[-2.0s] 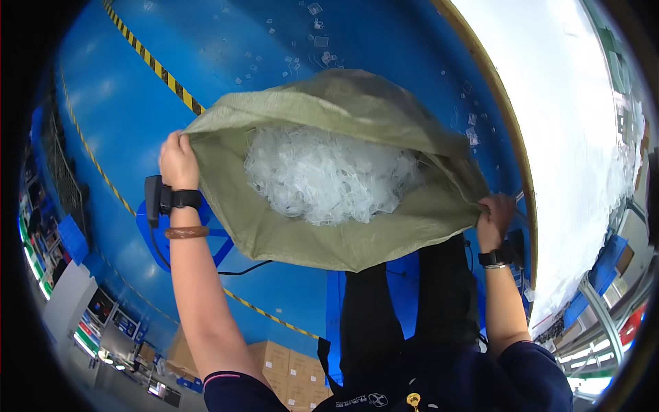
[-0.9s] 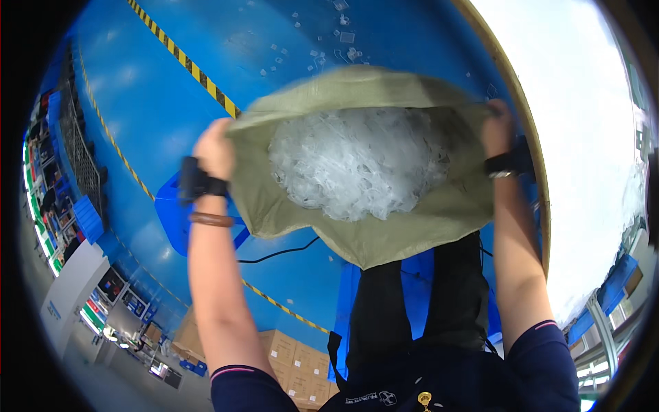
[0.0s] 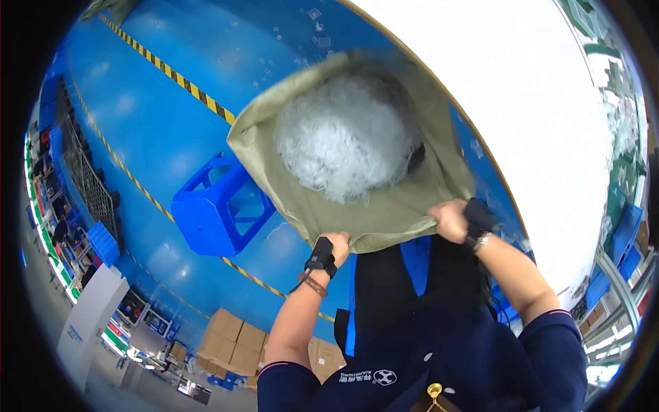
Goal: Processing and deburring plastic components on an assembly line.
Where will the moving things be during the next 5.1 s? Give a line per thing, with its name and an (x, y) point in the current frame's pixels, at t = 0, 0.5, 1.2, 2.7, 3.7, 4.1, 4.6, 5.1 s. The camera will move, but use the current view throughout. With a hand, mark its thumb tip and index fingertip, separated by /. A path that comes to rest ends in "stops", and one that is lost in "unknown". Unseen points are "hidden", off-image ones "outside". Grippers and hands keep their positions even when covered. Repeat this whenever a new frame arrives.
green woven sack: (348, 154) (369, 145) (370, 169) stops
bunch of clear plastic trimmings: hidden hidden (576, 152) (589, 199) stops
left hand: (343, 242)/(344, 242) (346, 225)/(350, 212) (533, 236)/(540, 226) (575, 196)/(586, 188) (589, 209)/(602, 184) (559, 158)/(565, 129) (543, 172)/(552, 158) (549, 155)/(565, 141)
right hand: (441, 222)/(430, 216) (464, 229)/(457, 220) (573, 209)/(576, 210) (620, 254)/(623, 250) (617, 161)/(623, 160) unknown

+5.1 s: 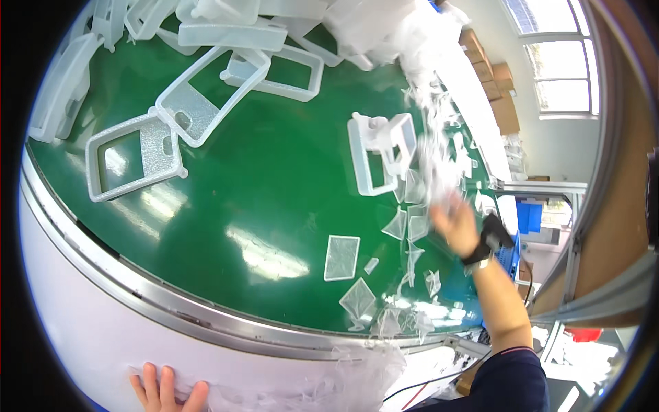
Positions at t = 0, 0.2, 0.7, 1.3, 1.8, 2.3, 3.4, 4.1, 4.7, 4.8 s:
bunch of clear plastic trimmings: (345, 376) (374, 359) (378, 363) (359, 364) (368, 376) (362, 373) (419, 389) (419, 389) (369, 386) (351, 379)
tangled strand of clear plastic flash: (438, 154) (421, 264) (410, 315) (398, 308) (401, 320) (398, 329) hidden hidden hidden hidden
small tangle of clear plastic flash: hidden hidden hidden hidden hidden hidden (438, 111) (400, 198) (386, 307) (381, 307)
cluster of translucent plastic frames: hidden (415, 102) (426, 252) (415, 246) (382, 246) (397, 127) hidden hidden hidden hidden
left hand: (192, 402)/(204, 384) (197, 401)/(201, 383) (213, 410)/(199, 382) (392, 242)/(398, 227) outside (396, 72)/(384, 50) (248, 383)/(233, 347) (256, 399)/(232, 372) (332, 339)/(343, 327) (325, 336)/(333, 327)
right hand: (434, 212)/(436, 211) (412, 340)/(418, 333) (450, 330)/(465, 318) (381, 323)/(407, 298) (398, 340)/(402, 331) (402, 347)/(402, 344) (446, 137)/(467, 123) (389, 239)/(393, 236) (397, 357)/(415, 332) (382, 318)/(399, 289)

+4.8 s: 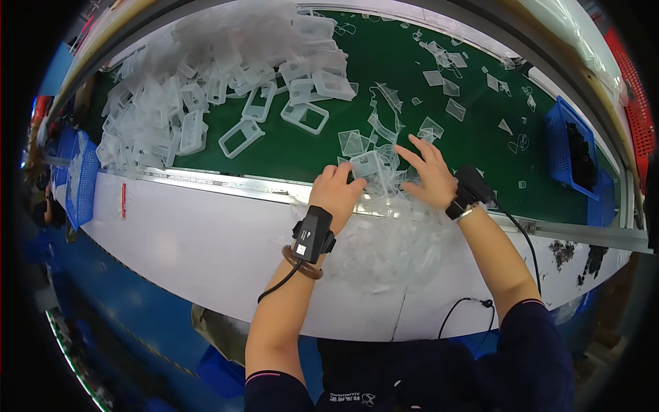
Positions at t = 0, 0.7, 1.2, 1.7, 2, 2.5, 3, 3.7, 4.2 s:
bunch of clear plastic trimmings: (389, 232) (427, 230) (429, 223) (429, 223) (410, 235) (399, 235) (404, 249) (435, 225) (405, 294)
left hand: (353, 190)/(358, 184) (366, 160)/(358, 132) (370, 268)/(363, 243) (372, 270)/(367, 247) (368, 265)/(363, 241) (307, 251)/(283, 228) (379, 211)/(371, 191) (401, 218)/(395, 191) (392, 304)/(400, 292)
right hand: (407, 183)/(400, 152) (426, 270)/(420, 249) (441, 74)/(457, 58) (452, 118)/(454, 117) (444, 190)/(445, 182) (428, 106)/(431, 101) (406, 242)/(408, 230) (461, 185)/(471, 173) (417, 288)/(419, 278)

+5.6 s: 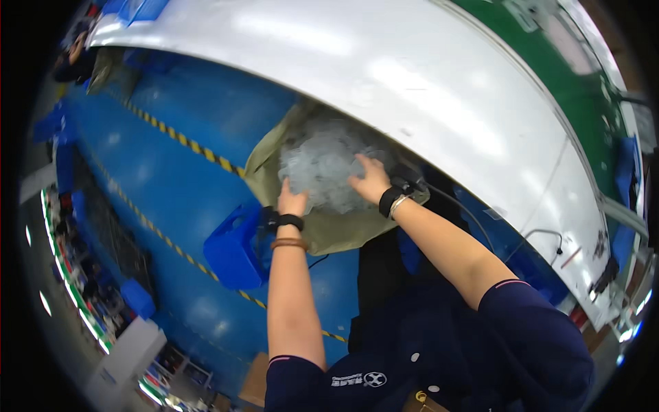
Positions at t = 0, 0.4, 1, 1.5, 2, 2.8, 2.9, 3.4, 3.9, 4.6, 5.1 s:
bunch of clear plastic trimmings: (327, 170) (363, 167) stops
clump of black trimmings: (600, 242) (600, 242) (600, 242) (600, 242) (600, 242) (600, 242) (600, 242) (600, 242) (597, 229) (593, 240) (602, 212)
left hand: (306, 190)/(288, 178) (464, 193)/(476, 171) (487, 218)/(492, 214) (551, 187)/(550, 185) (546, 168)/(546, 164) (442, 100)/(434, 91) (400, 88)/(389, 79) (354, 70)/(351, 66) (349, 61)/(336, 62) (364, 70)/(349, 63) (384, 134)/(382, 136)
right hand: (349, 177)/(359, 157) (529, 232)/(532, 226) (549, 220)/(551, 220) (555, 234)/(558, 231) (544, 214)/(545, 215) (534, 108)/(535, 106) (540, 104)/(541, 104) (597, 245)/(593, 246) (591, 226)/(591, 229) (598, 243)/(597, 243) (603, 206)/(605, 197)

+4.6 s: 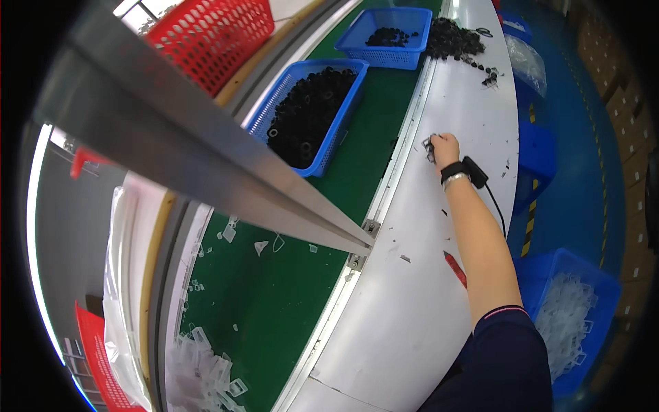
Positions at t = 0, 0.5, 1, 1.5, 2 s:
clump of black trimmings: (430, 148) outside outside outside hidden
right hand: (432, 137)/(433, 139) outside outside outside (300, 245)/(291, 228)

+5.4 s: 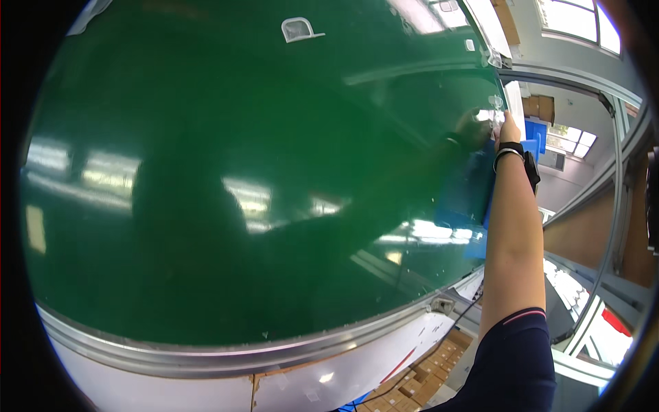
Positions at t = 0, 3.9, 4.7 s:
right hand: (507, 107)/(497, 117) outside outside

